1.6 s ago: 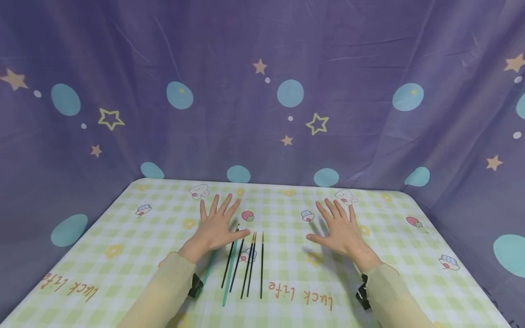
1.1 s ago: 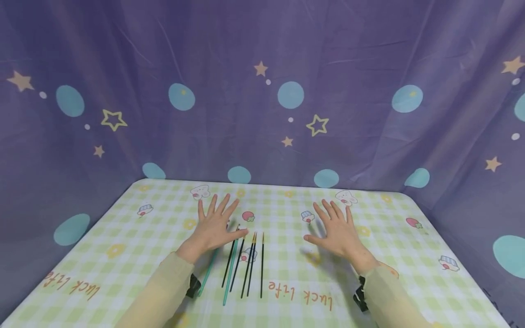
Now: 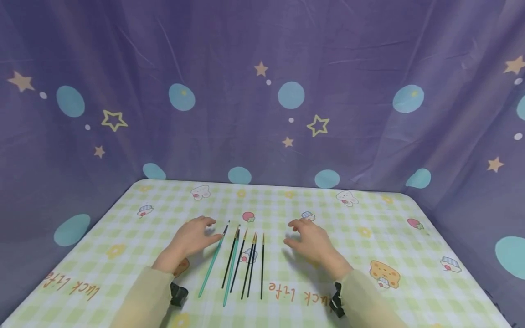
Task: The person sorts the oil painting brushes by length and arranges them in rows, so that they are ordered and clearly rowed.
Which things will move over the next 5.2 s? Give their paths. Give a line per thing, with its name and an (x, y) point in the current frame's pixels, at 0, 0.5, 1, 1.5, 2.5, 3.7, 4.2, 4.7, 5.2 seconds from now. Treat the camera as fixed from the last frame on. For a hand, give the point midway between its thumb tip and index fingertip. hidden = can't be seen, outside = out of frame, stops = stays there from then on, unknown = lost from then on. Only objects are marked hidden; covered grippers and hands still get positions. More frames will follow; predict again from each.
thin black paintbrush: (262, 267) (262, 267) (262, 266) (264, 266) (271, 256) (289, 225) (289, 217) stops
left hand: (212, 228) (212, 231) (215, 238) (216, 244) stops
right hand: (280, 232) (262, 244) (254, 252) (255, 254) (262, 244) (283, 215) (283, 208) stops

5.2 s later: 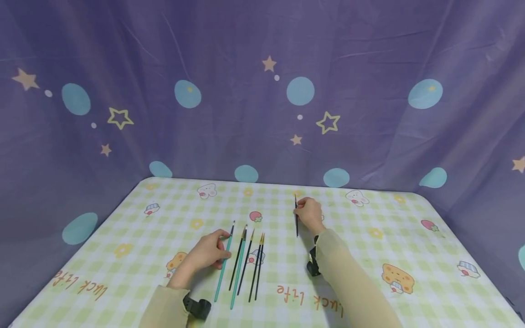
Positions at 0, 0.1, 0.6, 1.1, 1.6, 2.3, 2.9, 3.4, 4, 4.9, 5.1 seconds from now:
thin black paintbrush: (260, 267) (260, 267) (260, 267) (260, 267) (260, 267) (260, 267) (259, 267) (267, 264) (269, 261) (288, 242) (291, 237)
right hand: (290, 207) (290, 208) (290, 207) (285, 215) (271, 230) (256, 251) (255, 255) (258, 253) (261, 251) (279, 233) (284, 229)

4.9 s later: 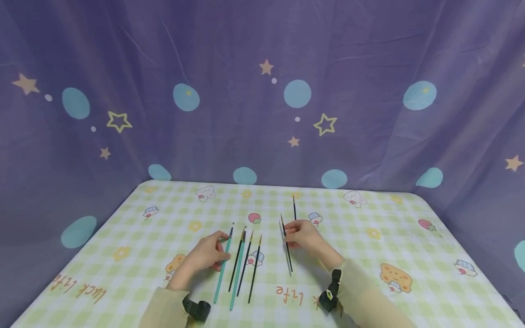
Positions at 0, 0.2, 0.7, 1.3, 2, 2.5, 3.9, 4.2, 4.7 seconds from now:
thin black paintbrush: (286, 243) (290, 238) (299, 227) (301, 220) (300, 217) (300, 217) (299, 213) stops
right hand: (278, 234) (283, 230) (293, 219) (296, 212) (294, 211) (294, 212) (278, 222) (268, 233) (254, 250)

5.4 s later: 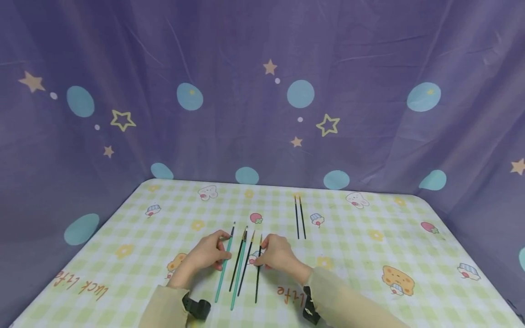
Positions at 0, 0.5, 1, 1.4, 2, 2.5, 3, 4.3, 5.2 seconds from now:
thin black paintbrush: (258, 269) (264, 268) (266, 263) (268, 258) (283, 242) (290, 235) (299, 227) (307, 217) (306, 217)
right hand: (252, 256) (255, 256) (256, 252) (260, 247) (275, 232) (284, 225) (294, 219) (302, 210) (301, 211)

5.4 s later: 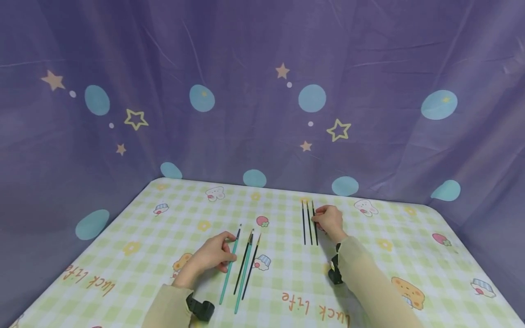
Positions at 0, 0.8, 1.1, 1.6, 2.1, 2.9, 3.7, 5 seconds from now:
thin black paintbrush: (251, 267) (251, 267) (251, 267) (251, 267) (252, 265) (259, 267) (262, 264) (288, 248)
right hand: (308, 215) (302, 222) (286, 230) (262, 242) (250, 252) (251, 255) (253, 254) (277, 238)

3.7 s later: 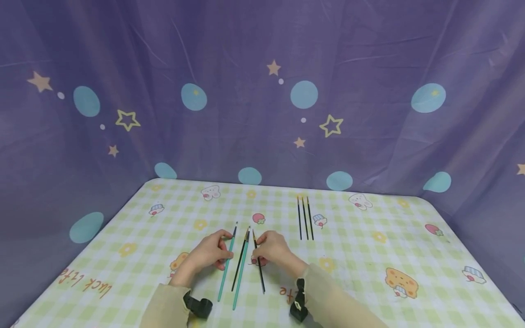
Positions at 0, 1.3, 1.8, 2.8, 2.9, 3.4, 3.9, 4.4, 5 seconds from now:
thin black paintbrush: (258, 261) (284, 244) (302, 233) (315, 220) stops
right hand: (249, 251) (274, 235) (293, 223) (308, 210) stops

